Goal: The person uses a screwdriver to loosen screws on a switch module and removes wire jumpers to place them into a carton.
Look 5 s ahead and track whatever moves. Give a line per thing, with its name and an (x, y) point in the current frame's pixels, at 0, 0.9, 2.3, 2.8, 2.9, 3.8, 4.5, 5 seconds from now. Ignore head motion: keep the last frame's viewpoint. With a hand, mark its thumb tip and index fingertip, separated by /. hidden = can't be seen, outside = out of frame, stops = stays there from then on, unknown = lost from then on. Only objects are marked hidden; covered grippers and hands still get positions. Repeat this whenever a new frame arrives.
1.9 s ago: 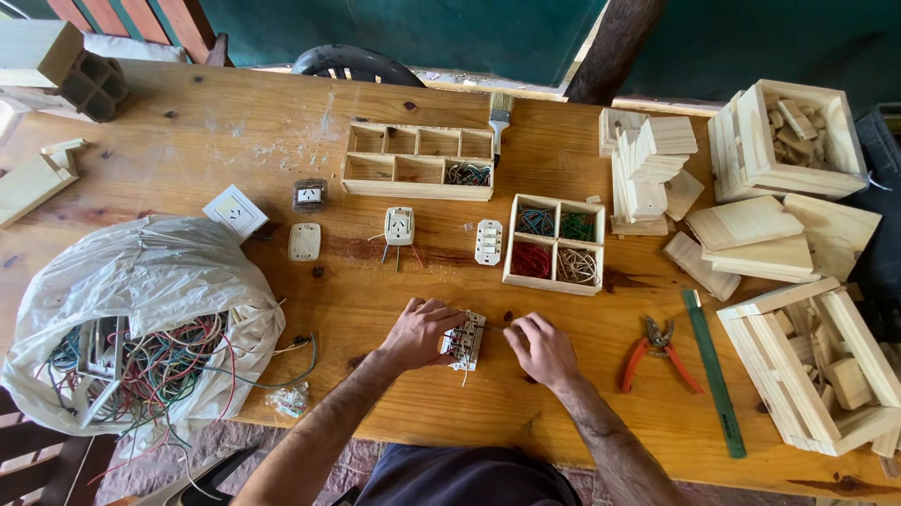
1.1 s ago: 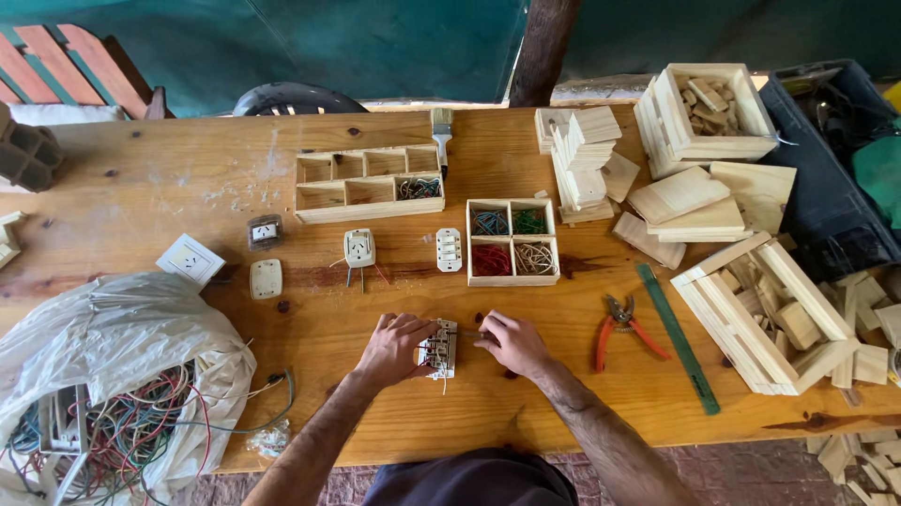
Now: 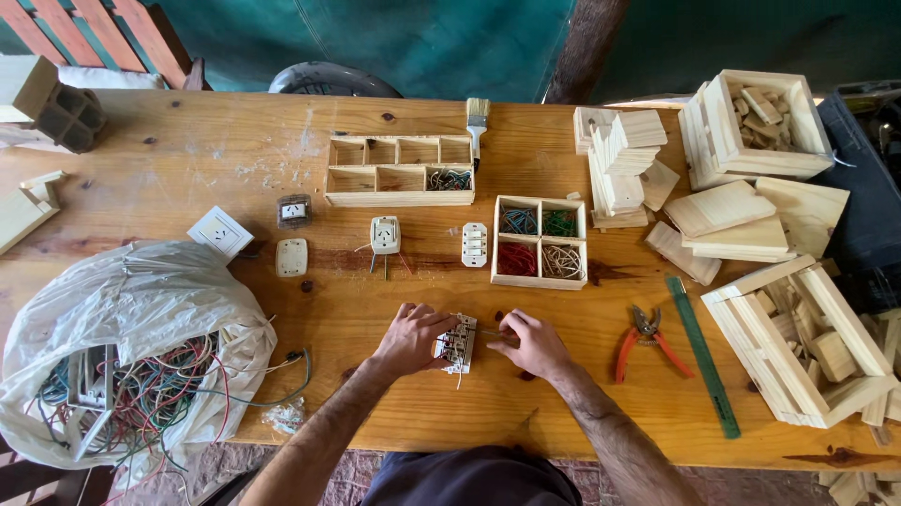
right hand: (488, 343)/(501, 332) (488, 342)/(501, 332) (491, 351)/(497, 351) (492, 349)/(501, 363) (492, 347)/(500, 366) (490, 350)/(498, 355) (492, 343)/(504, 356) (486, 357)/(499, 345)

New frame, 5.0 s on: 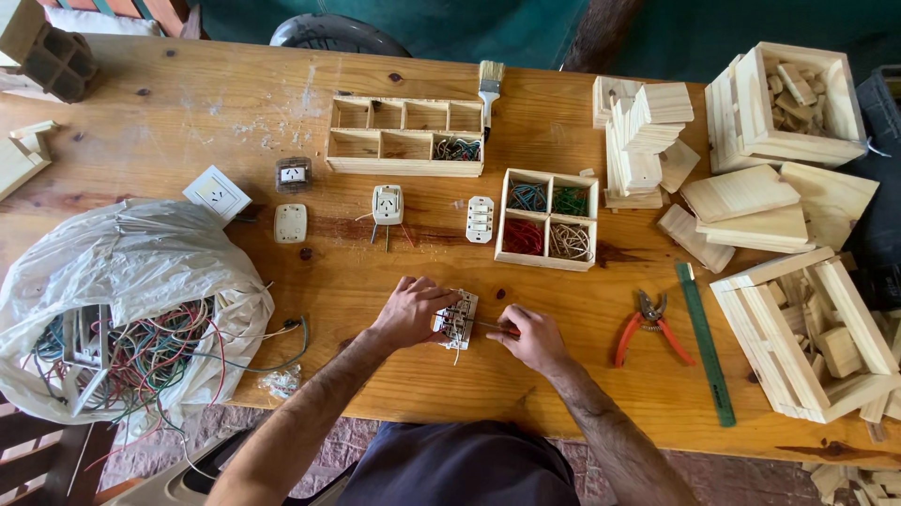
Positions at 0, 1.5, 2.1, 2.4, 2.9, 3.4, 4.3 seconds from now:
red-handled screwdriver: (503, 329) (512, 309) hidden hidden hidden hidden hidden
left hand: (451, 347)/(457, 299) (450, 346)/(457, 298) (450, 347)/(456, 299) (448, 347)/(456, 298) (449, 353)/(456, 297) (465, 303)/(463, 285) (472, 290)/(468, 290)
right hand: (486, 335)/(500, 324) (497, 307)/(505, 301) (470, 307)/(463, 312) (468, 306)/(460, 309) (475, 297)/(473, 292) (474, 296)/(475, 292) (482, 301)/(483, 294)

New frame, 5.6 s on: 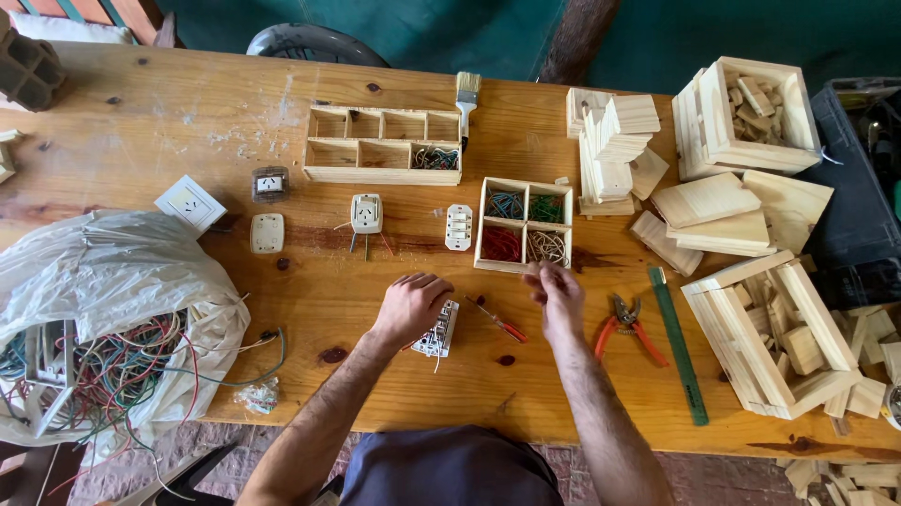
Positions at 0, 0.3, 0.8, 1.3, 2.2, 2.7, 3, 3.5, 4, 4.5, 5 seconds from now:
red-handled screwdriver: (497, 319) (497, 319) (490, 315) (502, 324) (486, 332) (485, 335) (486, 334) (485, 341) stops
left hand: (451, 293)/(448, 294) (445, 294)/(444, 294) (397, 319)/(425, 296) (418, 359)/(418, 283) (441, 354)/(439, 307) stops
right hand: (544, 270)/(543, 263) (513, 291)/(514, 283) (480, 320)/(491, 306) (496, 321)/(497, 315) (485, 336)/(484, 335) (480, 342)/(483, 331) (481, 340)/(481, 326) (482, 346)/(480, 338) (478, 347)/(477, 344) stops

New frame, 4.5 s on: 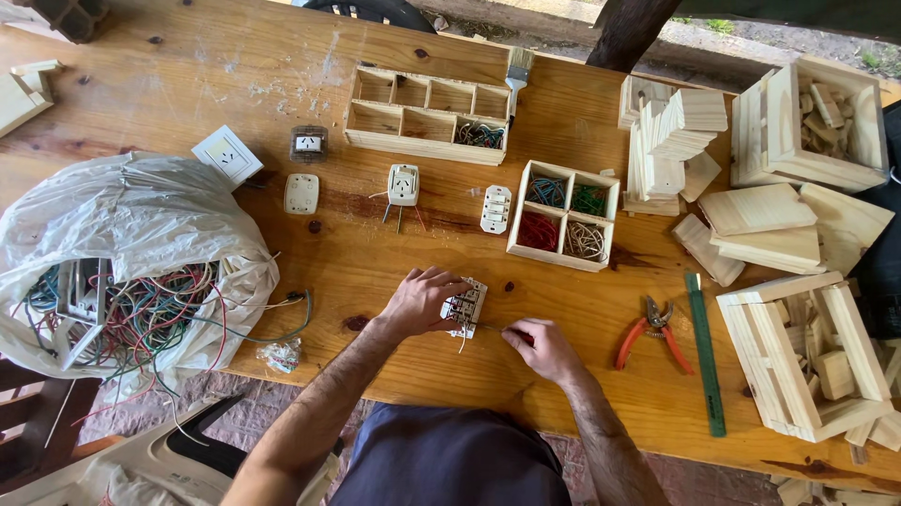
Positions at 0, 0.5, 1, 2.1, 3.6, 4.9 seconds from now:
red-handled screwdriver: (510, 332) (509, 331) (507, 336) (506, 337) (526, 321) (526, 321)
left hand: (463, 330)/(468, 287) (463, 331)/(469, 289) (465, 332)/(470, 289) (468, 334)/(470, 290) (468, 332)/(466, 291) (431, 296)/(456, 268)
right hand: (503, 332)/(502, 335) (500, 333)/(500, 330) (499, 339)/(503, 330) (495, 337)/(506, 330) (472, 313)/(467, 310) (484, 294)/(484, 288)

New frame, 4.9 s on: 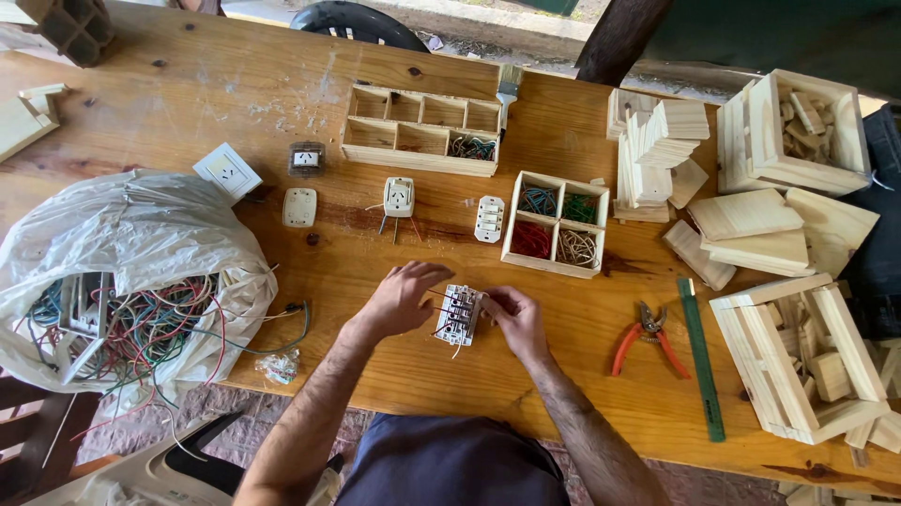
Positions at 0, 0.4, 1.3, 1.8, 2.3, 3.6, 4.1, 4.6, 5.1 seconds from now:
short white wire jumper: (479, 295) (479, 292) (488, 297) (504, 299) (507, 307) hidden hidden hidden hidden
left hand: (429, 303)/(452, 275) (471, 290)/(471, 288) (471, 286)/(468, 286) (496, 310)/(498, 294) (498, 301)/(499, 302) (431, 285)/(436, 279) (419, 294)/(421, 291) (427, 323)/(438, 291) (453, 342)/(445, 295)
right hand: (481, 300)/(481, 294) (482, 298)/(487, 288) (498, 298)/(496, 296) (520, 301)/(518, 298) (519, 304)/(517, 304) (510, 309)/(504, 302) (474, 314)/(472, 295) (511, 334)/(521, 320) (502, 325)/(503, 316)

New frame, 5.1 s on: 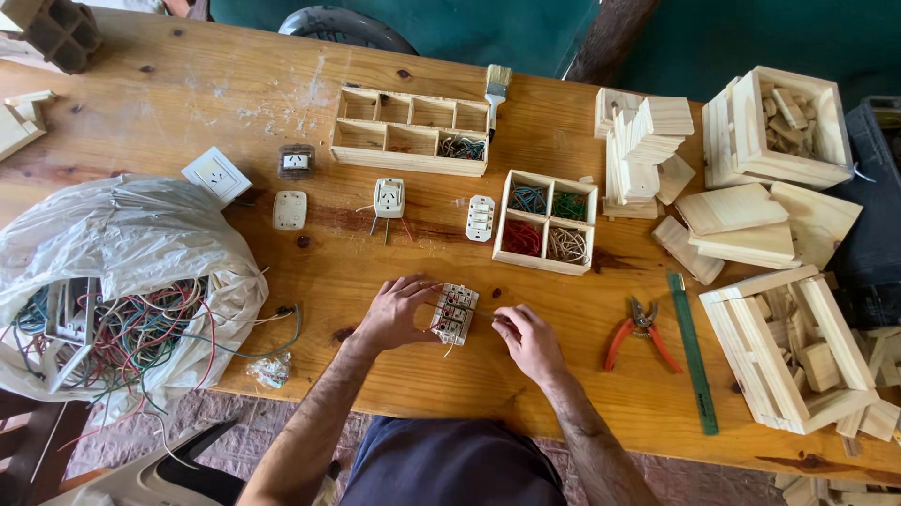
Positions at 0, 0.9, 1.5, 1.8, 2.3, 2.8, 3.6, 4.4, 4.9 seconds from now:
red-handled screwdriver: (500, 318) (498, 315) (499, 317) (499, 317) (499, 319) (499, 319) (511, 324) (523, 327) (523, 327)
left hand: (445, 342)/(437, 295) (454, 341)/(451, 289) (456, 342)/(453, 291) (457, 341)/(454, 290) (457, 341)/(454, 291) (458, 342)/(455, 291) (434, 310)/(450, 279) (427, 302)/(444, 280) (437, 309)/(452, 301)
right hand: (493, 323)/(495, 315) (490, 320)/(494, 312) (493, 322)/(496, 314) (494, 319)/(497, 314) (489, 321)/(497, 316) (487, 316)/(497, 313) (503, 323)/(513, 315) (457, 298)/(458, 290) (459, 302)/(459, 297)

